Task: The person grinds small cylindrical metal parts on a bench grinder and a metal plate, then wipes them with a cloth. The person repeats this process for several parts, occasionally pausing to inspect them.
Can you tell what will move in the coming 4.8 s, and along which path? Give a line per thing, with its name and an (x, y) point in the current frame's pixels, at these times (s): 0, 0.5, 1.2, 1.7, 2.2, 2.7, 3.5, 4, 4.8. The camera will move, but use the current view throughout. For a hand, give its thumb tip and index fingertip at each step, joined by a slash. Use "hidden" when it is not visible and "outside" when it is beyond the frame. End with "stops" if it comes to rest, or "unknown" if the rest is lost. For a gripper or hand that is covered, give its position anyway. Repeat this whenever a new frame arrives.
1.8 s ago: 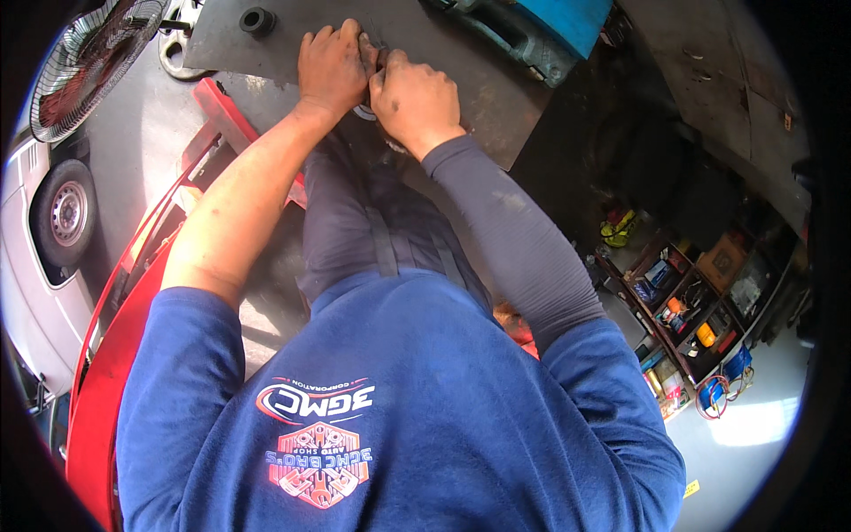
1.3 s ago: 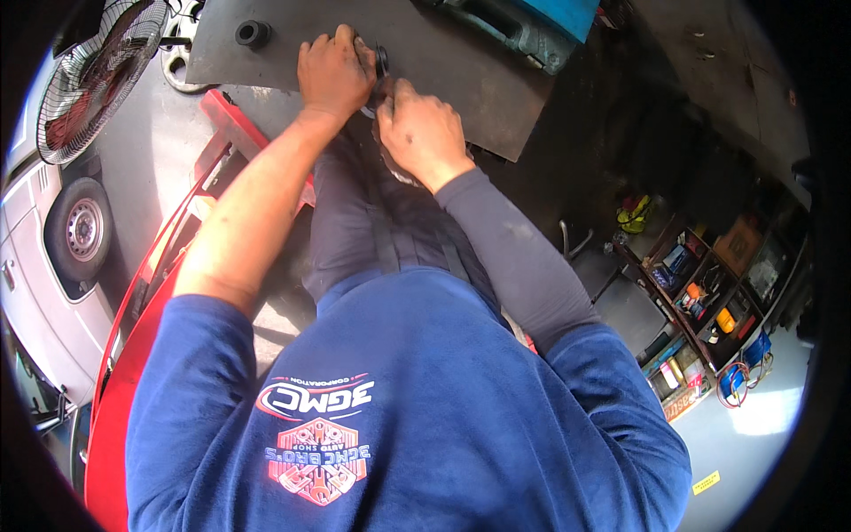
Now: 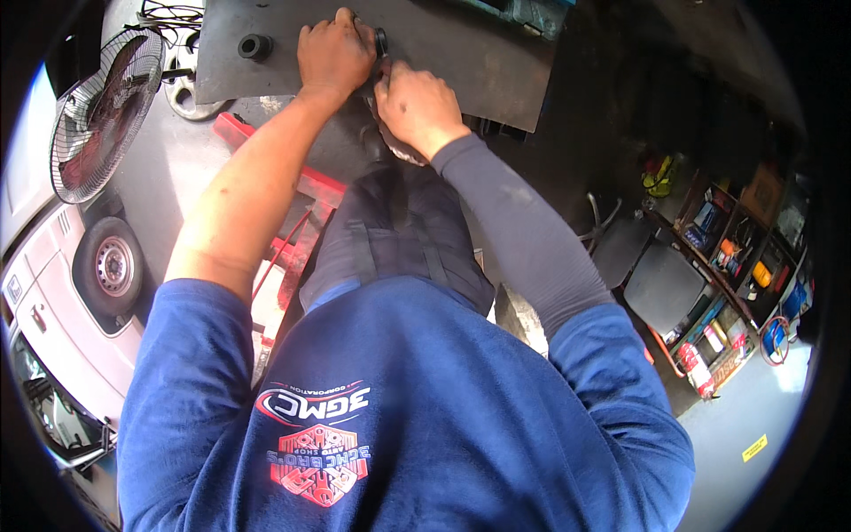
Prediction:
black cylindrical bushing: (378, 43) (377, 36) (369, 38) (374, 36) (371, 34) (377, 39) (369, 32) (371, 35) (365, 27)
brown cloth: (394, 140) (391, 134) (380, 40) (393, 55) (407, 97) (404, 119) (377, 93) (391, 120) (385, 102)
left hand: (365, 27)/(350, 27) (365, 25)/(347, 22) (372, 57)/(347, 42) (375, 50)/(351, 37) (366, 55)/(355, 39) (367, 55)/(358, 37) (355, 51)/(347, 34) (352, 53)/(346, 37) (349, 40)/(346, 25)
right hand: (381, 86)/(398, 83) (378, 77)/(393, 71) (386, 51)/(394, 40) (398, 69)/(409, 63) (379, 49)/(394, 40) (390, 68)/(405, 61) (372, 51)/(390, 44) (375, 59)/(389, 53) (370, 51)/(380, 48)

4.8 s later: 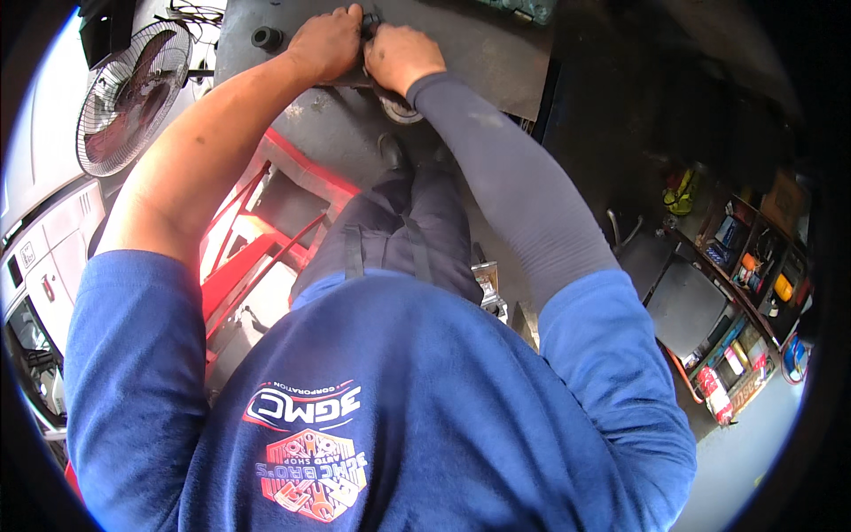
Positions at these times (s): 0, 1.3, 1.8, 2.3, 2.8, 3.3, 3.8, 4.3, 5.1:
brown cloth: (387, 93) (384, 96) (378, 105) (384, 94) (379, 77) (381, 85) (383, 89) (402, 71) (456, 26)
left hand: (354, 36)/(351, 22) (344, 41)/(343, 27) (351, 34)/(345, 19) (346, 28)/(344, 13) (346, 31)/(343, 15) (346, 29)/(346, 14) (346, 24)/(346, 8) (374, 32)/(351, 19) (363, 38)/(337, 27)
right hand: (371, 44)/(383, 44) (365, 46)/(375, 53) (368, 53)/(380, 62) (366, 37)/(377, 45) (362, 31)/(375, 40) (362, 33)/(375, 43) (366, 38)/(377, 43) (390, 27)/(400, 20) (381, 35)/(396, 29)

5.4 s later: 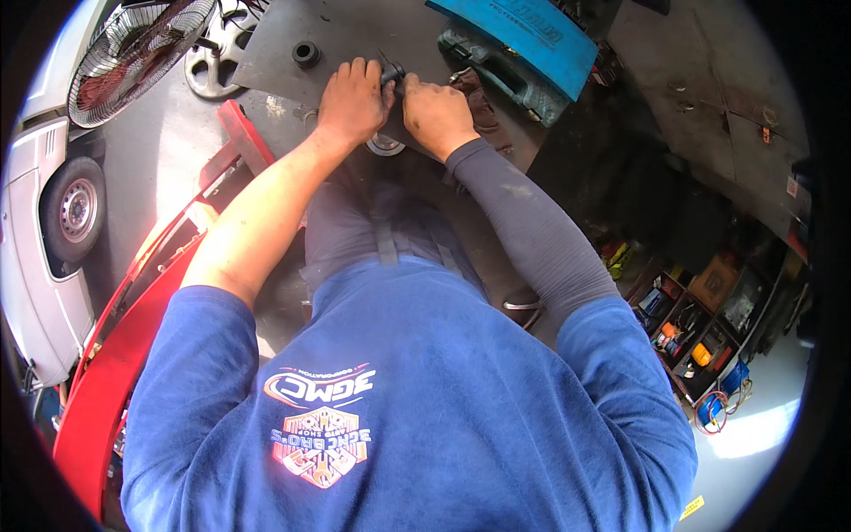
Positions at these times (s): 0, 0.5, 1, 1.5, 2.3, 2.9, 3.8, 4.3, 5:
thin metal blade: hidden (405, 85) (393, 57) (394, 62) (398, 66) (389, 55) (400, 72) (392, 58) (393, 57)
left hand: (391, 86)/(375, 72) (388, 76)/(373, 67) (380, 52)/(367, 53) (381, 57)/(372, 54) (383, 59)/(375, 54) stops
right hand: (414, 96)/(417, 92) (415, 109)/(422, 106) (403, 83)/(412, 78) (406, 89)/(412, 83) (406, 90)/(412, 86) (398, 80)/(407, 76) (399, 93)/(408, 88) stops

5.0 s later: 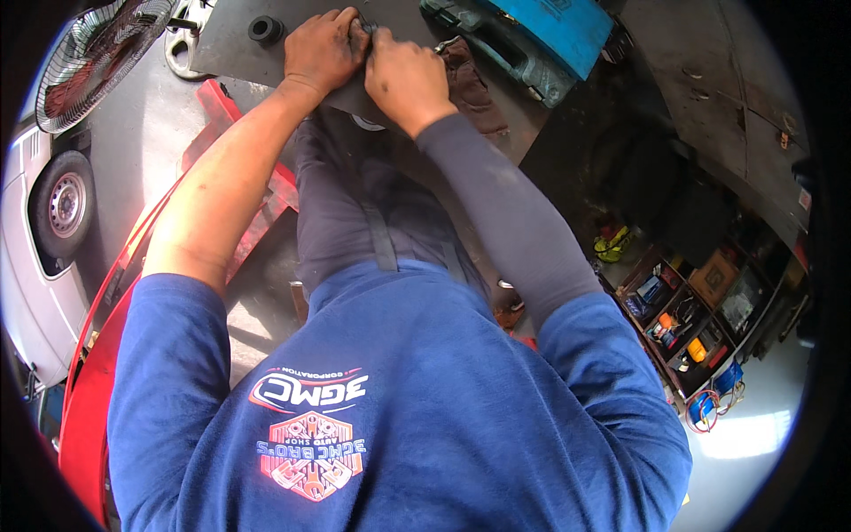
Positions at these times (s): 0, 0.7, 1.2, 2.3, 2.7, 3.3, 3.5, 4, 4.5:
thin metal blade: (368, 27) (370, 28) (374, 34) (377, 50) (377, 50) (375, 41) (374, 38) (372, 30) (382, 36)
left hand: (359, 28)/(352, 18) (358, 27)/(349, 20) (357, 26)/(349, 18) (356, 24)/(346, 22) (354, 24)/(342, 24) (360, 52)/(343, 28) (362, 54)/(347, 28) (362, 39)/(344, 25) (360, 27)/(349, 27)

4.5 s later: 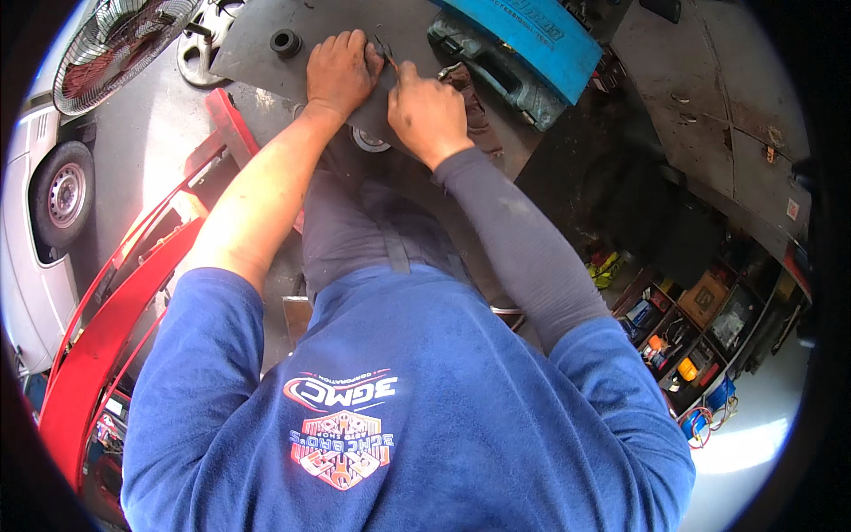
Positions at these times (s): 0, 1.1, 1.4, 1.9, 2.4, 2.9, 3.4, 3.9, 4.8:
black cylindrical bushing: (378, 53) (380, 54) (380, 55) (376, 49) (371, 42) (375, 45) (375, 45) (367, 40) (333, 51)
thin metal blade: (391, 59) (393, 68) (392, 74) (389, 65) (373, 37) (379, 51) (385, 65) (376, 36) (389, 49)
left hand: (371, 49)/(361, 47) (370, 47)/(359, 47) (371, 46)/(359, 46) (369, 44)/(359, 44) (364, 39)/(352, 39) (363, 40)/(351, 40) (362, 35)/(350, 35) (358, 32)/(349, 33) (294, 49)/(339, 45)
right hand: (393, 84)/(405, 79) (391, 91)/(405, 84) (391, 90)/(404, 86) (388, 91)/(402, 84) (381, 70)/(393, 65) (382, 82)/(393, 74) (385, 89)/(396, 85) (384, 74)/(393, 69) (393, 81)/(411, 52)

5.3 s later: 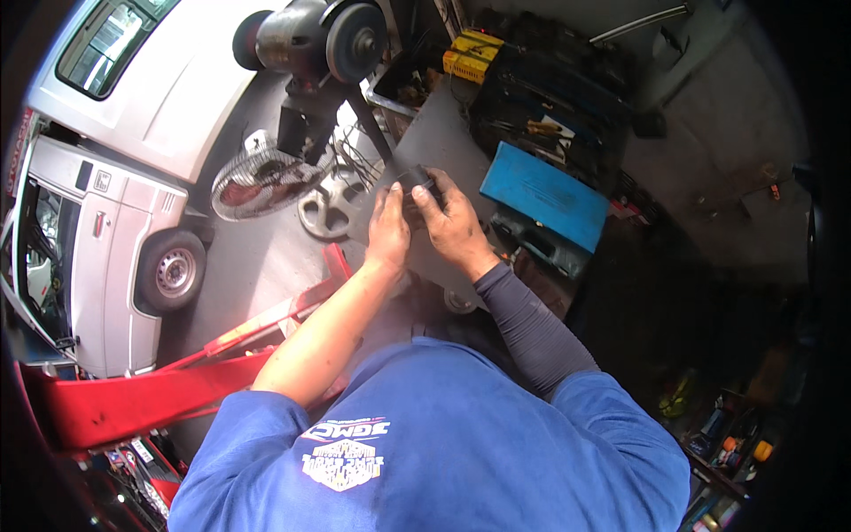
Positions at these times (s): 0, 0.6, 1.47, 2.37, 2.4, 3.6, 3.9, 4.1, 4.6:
black cylindrical bushing: (416, 189) (413, 92) (393, 75) (391, 79) (392, 79) (393, 81) (390, 95) (398, 98) (406, 99)
left hand: (393, 186)/(406, 181) (306, 261)/(299, 268) (305, 273)/(299, 280) stops
right hand: (415, 192)/(422, 173) (414, 89)/(407, 80) (384, 84)/(392, 66) (382, 85)/(391, 70) (382, 85)/(391, 70) (381, 84)/(391, 74) (396, 89)/(393, 83) (411, 88)/(402, 84) (420, 87)/(399, 93)

